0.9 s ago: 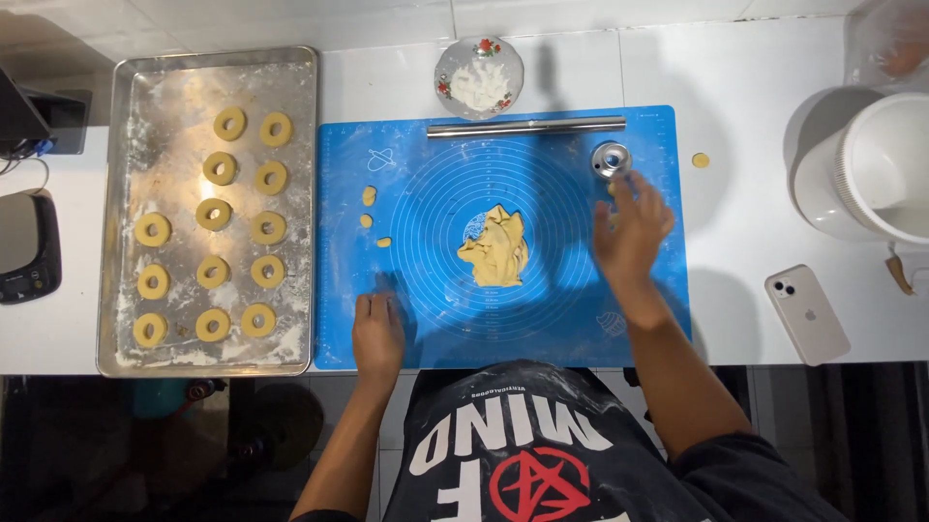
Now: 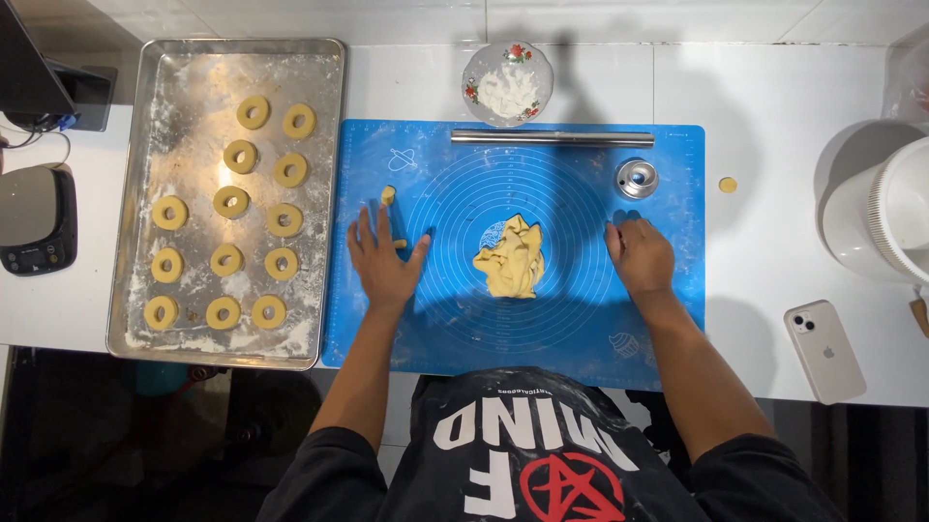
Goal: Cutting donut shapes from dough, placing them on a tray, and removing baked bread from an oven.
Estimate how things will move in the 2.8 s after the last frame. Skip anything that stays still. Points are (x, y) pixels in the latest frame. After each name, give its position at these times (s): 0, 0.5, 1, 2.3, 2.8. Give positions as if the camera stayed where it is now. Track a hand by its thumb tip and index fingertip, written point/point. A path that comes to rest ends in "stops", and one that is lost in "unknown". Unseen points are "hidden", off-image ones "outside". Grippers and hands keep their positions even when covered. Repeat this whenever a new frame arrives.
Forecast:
steel rolling pin: (552, 138) (552, 138) (552, 138) (516, 261) (515, 245)
large lump of yellow dough: (511, 258) (492, 267) (518, 255) (511, 250) (512, 246)
left hand: (430, 240)/(389, 209) (425, 217)/(412, 217) (514, 232)/(505, 250) (474, 255)/(465, 227) (476, 211)/(471, 177)
right hand: (606, 228)/(618, 239) (496, 254)/(503, 222) (642, 258)/(636, 221) (549, 275)/(569, 232) (557, 225)/(573, 189)

